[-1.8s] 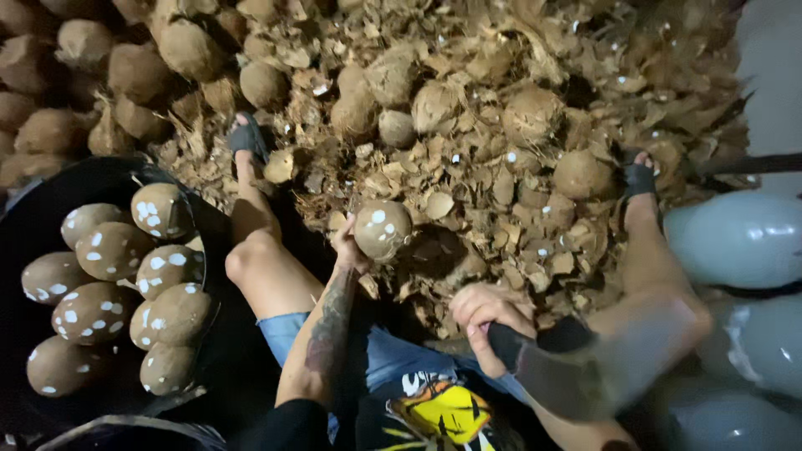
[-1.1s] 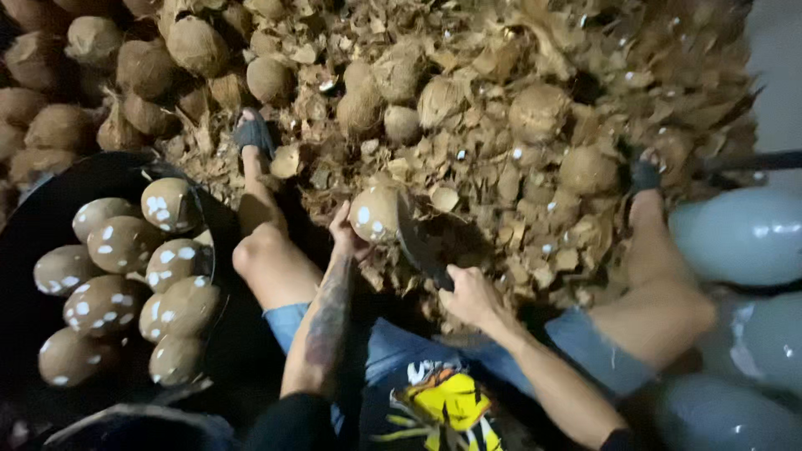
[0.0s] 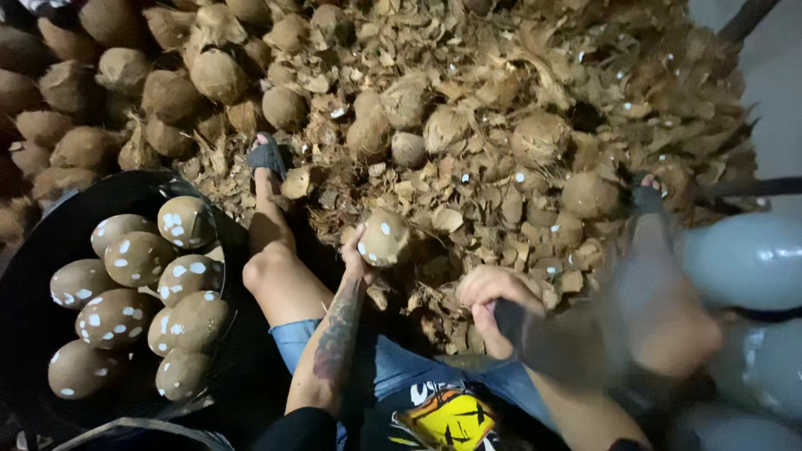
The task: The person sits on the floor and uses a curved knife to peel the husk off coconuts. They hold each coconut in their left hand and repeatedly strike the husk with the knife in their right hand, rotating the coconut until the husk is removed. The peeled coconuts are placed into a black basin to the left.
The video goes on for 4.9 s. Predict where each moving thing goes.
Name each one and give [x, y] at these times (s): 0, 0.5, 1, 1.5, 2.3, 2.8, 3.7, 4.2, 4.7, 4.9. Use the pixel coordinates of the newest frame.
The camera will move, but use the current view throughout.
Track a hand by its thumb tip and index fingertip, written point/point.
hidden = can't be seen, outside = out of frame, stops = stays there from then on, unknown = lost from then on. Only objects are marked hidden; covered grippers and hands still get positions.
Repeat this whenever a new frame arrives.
curved knife: [570, 345] [494, 237] [461, 267] [458, 273] [536, 246] [463, 250] [436, 265] [459, 300] [424, 280] [458, 268]
right hand: [462, 307]/[467, 315] [455, 296]/[457, 318] [459, 317]/[462, 327] [452, 314]/[457, 336] [464, 298]/[469, 311] [459, 294]/[459, 300] [442, 318]/[445, 321] [436, 318]/[443, 319] [442, 331]/[444, 321] [450, 308]/[454, 317]

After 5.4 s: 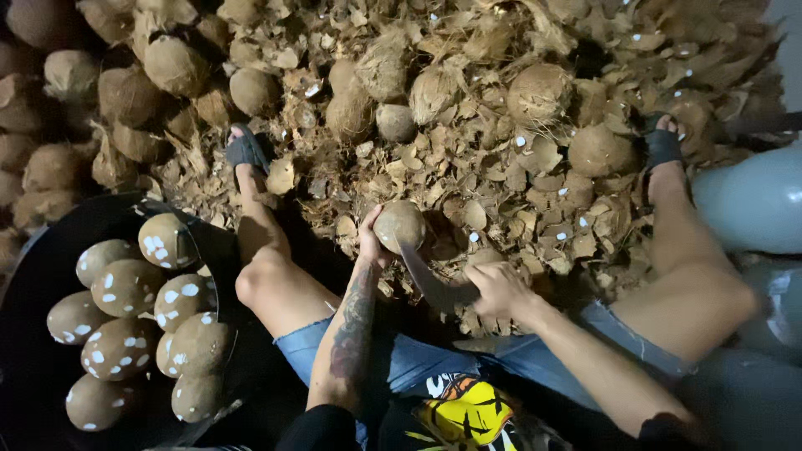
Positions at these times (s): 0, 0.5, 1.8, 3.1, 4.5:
curved knife: [432, 282] [479, 240] [455, 240] [468, 199] [468, 199]
peeled coconut with white spots: [400, 227] [401, 224] [413, 212] [247, 208] [90, 231]
left hand: [379, 203]/[399, 202] [361, 198]/[395, 196] [395, 204]/[405, 195] [175, 231]/[197, 190] [111, 247]/[103, 234]
right hand: [461, 312]/[468, 291] [480, 297]/[485, 287] [476, 296]/[480, 287] [259, 258]/[235, 170] [312, 166]/[295, 135]

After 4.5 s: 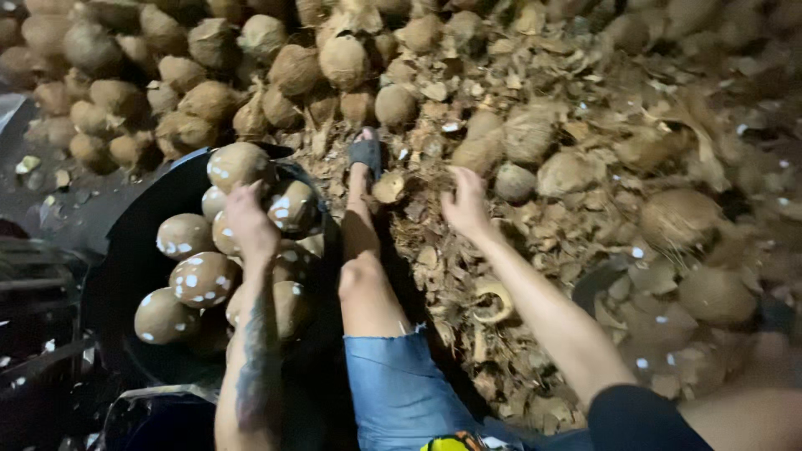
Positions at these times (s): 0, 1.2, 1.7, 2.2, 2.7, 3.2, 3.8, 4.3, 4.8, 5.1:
curved knife: [591, 286] [579, 306] [594, 288] [560, 315] [567, 298] [597, 321] [597, 321] [597, 321] [597, 321] [579, 313]
brown coconut: [476, 154] [479, 156] [484, 220] [488, 279] [488, 290] [520, 352] [543, 337] [475, 277] [474, 264] [478, 263]
tuft of husk fibre: hidden hidden hidden hidden hidden hidden [649, 322] [769, 174] [686, 153] [686, 153]
left hand: [253, 189]/[252, 176] [490, 178]/[463, 150] [465, 204]/[468, 208] [494, 273]/[493, 250] [479, 268]/[485, 261] [520, 372]/[538, 334] [538, 321]/[572, 296] [462, 252]/[473, 254] [451, 232]/[475, 242] [452, 235]/[477, 244]
right hand: [440, 191]/[440, 159] [568, 353]/[572, 349] [563, 325]/[569, 331] [538, 349]/[542, 360] [543, 341]/[558, 341] [537, 302]/[538, 324] [683, 278]/[668, 308] outside [621, 330]/[621, 333] [563, 361]/[573, 346]

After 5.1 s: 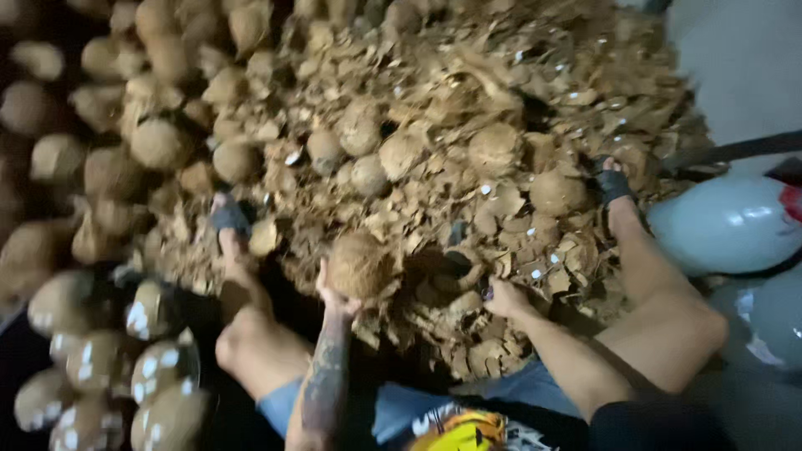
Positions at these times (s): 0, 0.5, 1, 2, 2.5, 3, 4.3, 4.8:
curved knife: [464, 261] [480, 242] [414, 314] [430, 328] [439, 328] [411, 321] [436, 302] [418, 313]
brown coconut: [360, 264] [358, 277] [364, 279] [380, 283] [371, 283] [374, 283] [356, 282] [370, 280]
left hand: [323, 252]/[353, 248] [327, 261]/[352, 256] [339, 262]/[358, 260] [362, 263]/[369, 258] [346, 270]/[359, 265] [351, 269]/[366, 265] [323, 271]/[349, 261] [334, 270]/[359, 268]
right hand: [482, 305]/[485, 288] [474, 287]/[482, 291] [432, 363]/[447, 381] [435, 367]/[446, 387] [436, 361]/[444, 370] [433, 364]/[438, 373] [443, 360]/[452, 378] [430, 350]/[446, 375]

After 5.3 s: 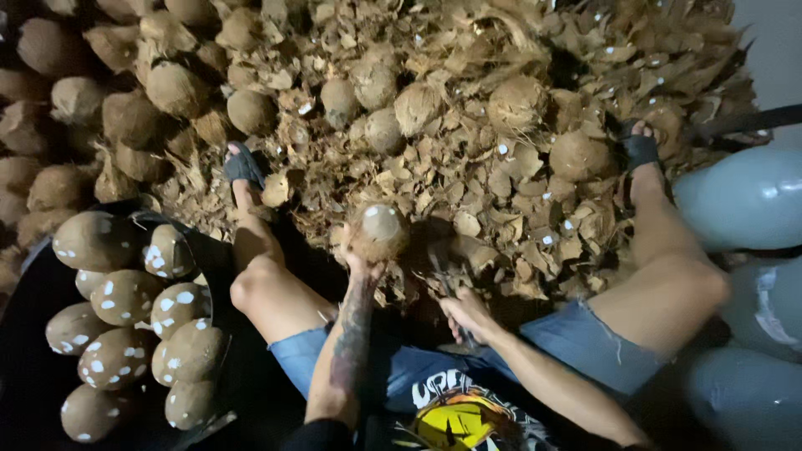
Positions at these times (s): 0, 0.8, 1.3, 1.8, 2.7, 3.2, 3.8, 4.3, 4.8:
curved knife: [446, 282] [418, 259] [555, 347] [440, 280] [554, 346] [468, 254] [430, 275] [422, 277] [420, 278]
brown coconut: [378, 232] [377, 230] [382, 237] [382, 238] [385, 247] [388, 256] [388, 242] stops
left hand: [341, 216]/[369, 222] [357, 220]/[376, 218] [356, 227]/[383, 223] [358, 223]/[377, 220] [360, 220]/[384, 222] [368, 222]/[385, 234] [359, 224]/[369, 223] [363, 226]/[383, 223] [356, 227]/[376, 224]
right hand: [443, 313]/[450, 318] [439, 313]/[443, 315] [450, 315]/[453, 319] [440, 315]/[453, 326] [448, 305]/[459, 315] [447, 315]/[461, 323] [434, 323]/[445, 341] [440, 326]/[444, 333] [438, 321]/[443, 328]

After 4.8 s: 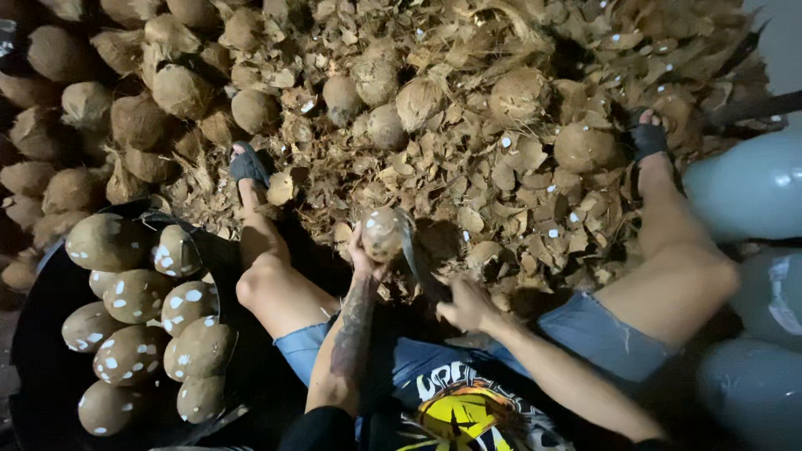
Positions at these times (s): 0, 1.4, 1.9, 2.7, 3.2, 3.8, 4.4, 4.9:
curved knife: [422, 269] [461, 241] [455, 269] [460, 271] [465, 286] [471, 265] [425, 263] [584, 260]
brown coconut: [385, 233] [374, 223] [388, 251] [391, 249] [388, 245] [390, 240] [383, 228] [381, 229]
left hand: [358, 221]/[379, 218] [341, 215]/[368, 212] [371, 216]/[392, 221] [376, 229]/[395, 219] [363, 212]/[391, 220] [373, 225]/[388, 221] [359, 220]/[376, 216] [360, 213]/[377, 215]
right hand: [441, 312]/[446, 319] [457, 288]/[459, 298] [463, 306]/[474, 309] [456, 306]/[466, 322] [457, 319]/[462, 311] [464, 302]/[474, 324] [442, 318]/[451, 328] [454, 294]/[461, 296]

